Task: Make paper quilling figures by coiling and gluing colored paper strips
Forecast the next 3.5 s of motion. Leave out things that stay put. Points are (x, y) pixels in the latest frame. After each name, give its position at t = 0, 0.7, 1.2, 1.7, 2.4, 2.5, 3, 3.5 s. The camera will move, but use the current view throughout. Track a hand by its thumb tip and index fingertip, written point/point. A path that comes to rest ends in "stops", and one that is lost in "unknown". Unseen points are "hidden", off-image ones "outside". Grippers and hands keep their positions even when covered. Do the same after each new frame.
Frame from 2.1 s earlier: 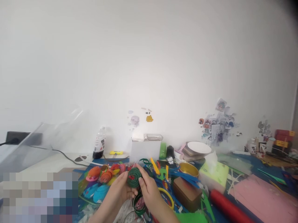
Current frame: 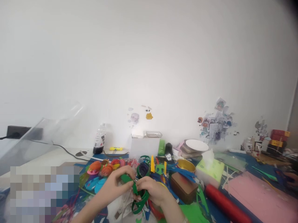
green paper strip coil with red center: (126, 180) (111, 165) (112, 166) (116, 168) (115, 168) (115, 168) (110, 165) (99, 162)
left hand: (133, 180)/(133, 182) (118, 158)/(116, 162) (119, 159)/(118, 163) (122, 161)/(120, 165) (117, 158)/(118, 161) (117, 158)/(118, 162) (112, 157)/(112, 160) (101, 155)/(105, 158)
right hand: (134, 189)/(135, 194) (139, 177)/(134, 169) (150, 178)/(140, 174) (136, 184)/(134, 180) (137, 176)/(134, 181) (137, 175)/(135, 180) (139, 179)/(136, 173) (145, 172)/(141, 169)

